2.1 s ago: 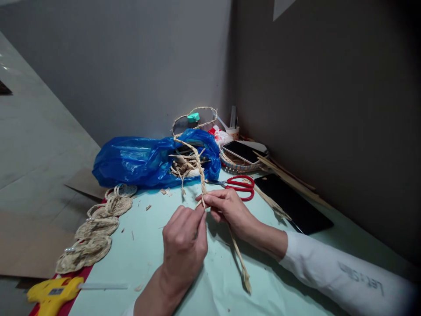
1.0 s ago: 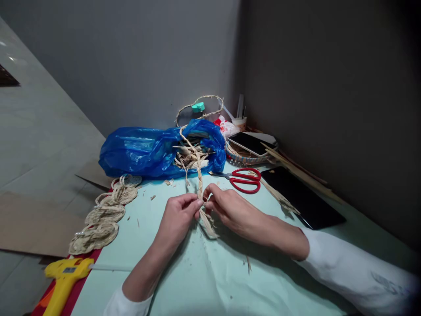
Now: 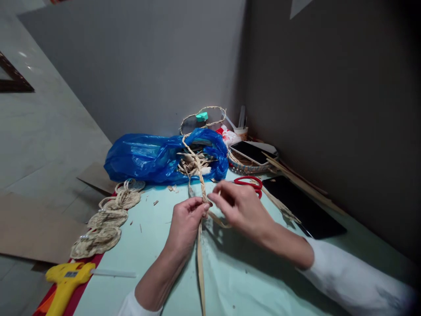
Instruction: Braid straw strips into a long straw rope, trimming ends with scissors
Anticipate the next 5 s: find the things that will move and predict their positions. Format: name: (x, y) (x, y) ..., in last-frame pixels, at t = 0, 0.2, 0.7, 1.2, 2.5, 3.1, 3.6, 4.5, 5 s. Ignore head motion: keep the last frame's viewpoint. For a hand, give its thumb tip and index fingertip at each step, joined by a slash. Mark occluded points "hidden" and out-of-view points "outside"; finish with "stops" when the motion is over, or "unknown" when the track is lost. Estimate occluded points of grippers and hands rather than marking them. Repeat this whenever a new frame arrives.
braided straw rope: (197, 160) (206, 163) (230, 151) (220, 150) (215, 147) (208, 147) (211, 148) (218, 154) (200, 144)
left hand: (214, 204)/(214, 208) (224, 213)/(227, 218) (217, 193)/(217, 189) (210, 191)/(206, 192) (218, 209)/(222, 216) (215, 196)/(215, 192) (216, 196)/(212, 193) (227, 205)/(225, 204) (214, 193)/(210, 188)
right hand: (208, 199)/(213, 202) (211, 176)/(214, 186) (225, 163)/(225, 169) (206, 197)/(211, 207) (212, 193)/(205, 199) (210, 196)/(214, 207) (214, 195)/(213, 197) (231, 170)/(231, 176) (215, 198)/(202, 185)

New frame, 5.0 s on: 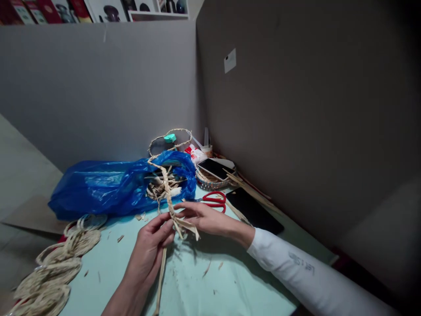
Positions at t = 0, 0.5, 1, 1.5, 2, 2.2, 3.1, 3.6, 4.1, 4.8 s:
braided straw rope: (164, 171) (162, 173) (165, 175) (164, 173) (154, 170) (155, 171) (155, 174) (157, 177) (159, 180) (164, 181)
long straw strip: (250, 190) (250, 190) (250, 190) (250, 190) hidden hidden (211, 237) (206, 260) (204, 265) (188, 277)
left hand: (179, 220)/(177, 213) (176, 217)/(177, 215) (180, 220)/(183, 218) (181, 222)/(179, 222) (162, 220)/(162, 214) (162, 222)/(163, 215) (169, 214)/(171, 212) (174, 216)/(176, 210) (176, 219)/(176, 214) (176, 222)/(177, 221)
right hand: (182, 223)/(170, 211) (180, 219)/(183, 223) (185, 209)/(189, 219) (197, 196)/(195, 204) (222, 186)/(216, 185) (236, 177)/(234, 175) (184, 207)/(185, 207) (180, 219)/(179, 225) (181, 225)/(179, 230) (180, 223)/(185, 231)

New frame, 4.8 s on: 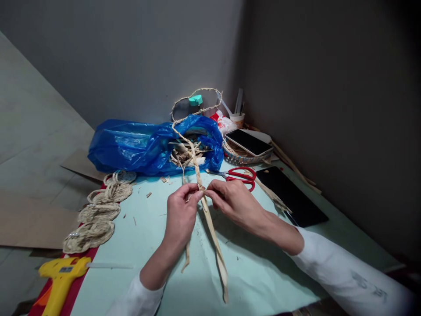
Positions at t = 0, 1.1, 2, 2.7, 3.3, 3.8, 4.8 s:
long straw strip: (214, 241) (229, 236) (245, 220) (242, 228) (236, 229) (225, 231) hidden
left hand: (203, 191)/(204, 190) (208, 193)/(203, 187) (201, 184)/(200, 182) (204, 194)/(209, 196) (210, 187)/(208, 190) (203, 190)/(201, 199) (204, 189)/(204, 199)
right hand: (207, 192)/(212, 201) (204, 183)/(205, 186) (202, 186)/(209, 198) (206, 185)/(208, 197) (205, 187)/(209, 194) (207, 194)/(205, 196) (207, 206)/(203, 206)

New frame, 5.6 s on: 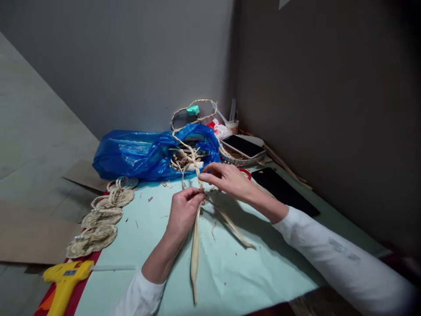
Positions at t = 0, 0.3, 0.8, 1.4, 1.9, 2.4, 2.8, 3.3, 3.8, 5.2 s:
braided straw rope: (191, 152) (201, 149) (194, 141) (191, 141) (189, 139) (189, 141) (190, 143) (195, 145) (199, 147) (196, 149)
long straw strip: (195, 250) (203, 246) (190, 232) (186, 219) (187, 220) (189, 233) (191, 235) (192, 239) hidden hidden
flat straw strip: (283, 165) (283, 165) (283, 165) (283, 165) (262, 177) (226, 198) (202, 226) (193, 226) (194, 220) (165, 222)
left hand: (207, 194)/(206, 199) (207, 196)/(209, 194) (198, 189)/(196, 185) (196, 188)/(190, 188) (198, 185)/(190, 185) (197, 184)/(192, 185) (200, 186)/(196, 186) (206, 190)/(204, 187) (211, 192)/(209, 185) (199, 190)/(203, 189)
right hand: (197, 180)/(205, 187) (198, 169)/(209, 177) (195, 186)/(197, 190) (228, 162)/(226, 163) (276, 157)/(275, 159) (220, 174)/(218, 179) (200, 193)/(203, 198) (203, 196)/(206, 196) (206, 194)/(205, 193) (207, 190)/(207, 194)

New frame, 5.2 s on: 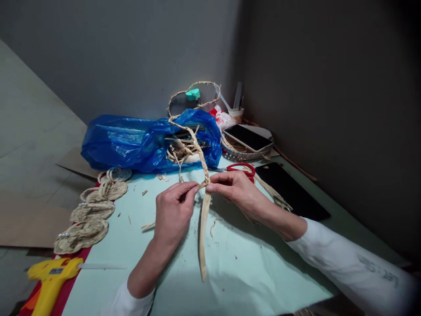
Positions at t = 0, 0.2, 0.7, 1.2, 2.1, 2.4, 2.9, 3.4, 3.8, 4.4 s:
flat straw strip: (158, 223) (156, 229) (151, 226) (160, 246) (204, 240) (187, 257) (192, 255) hidden hidden hidden
left hand: (197, 187)/(201, 186) (195, 188)/(201, 189) (197, 194)/(200, 196) (208, 196)/(206, 197) (207, 185)/(206, 180) (215, 190)/(208, 195) (202, 190)/(205, 202) (204, 188)/(209, 192) stops
right hand: (206, 188)/(206, 192) (205, 189)/(205, 192) (206, 187)/(212, 195) (204, 185)/(207, 196) (212, 180)/(210, 178) (206, 190)/(201, 184) (209, 193)/(205, 192) (213, 204)/(208, 206) (206, 214)/(201, 215) (208, 187)/(208, 185)

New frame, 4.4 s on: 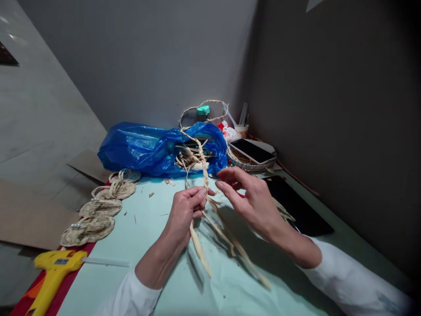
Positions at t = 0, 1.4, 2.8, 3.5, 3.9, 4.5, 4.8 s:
braided straw rope: (199, 147) (209, 144) (200, 148) (205, 147) (211, 150) (212, 145) (205, 145)
left hand: (212, 189)/(213, 196) (214, 201)/(218, 199) (213, 194)/(212, 209) (214, 192)/(216, 198) (216, 194)/(211, 212) (216, 195)/(215, 209) (209, 190)/(212, 185)
right hand: (215, 189)/(215, 188) (215, 189)/(213, 196) (218, 194)/(218, 201) (212, 206)/(208, 214) (217, 182)/(220, 188) (217, 184)/(217, 192) (209, 196)/(206, 195)

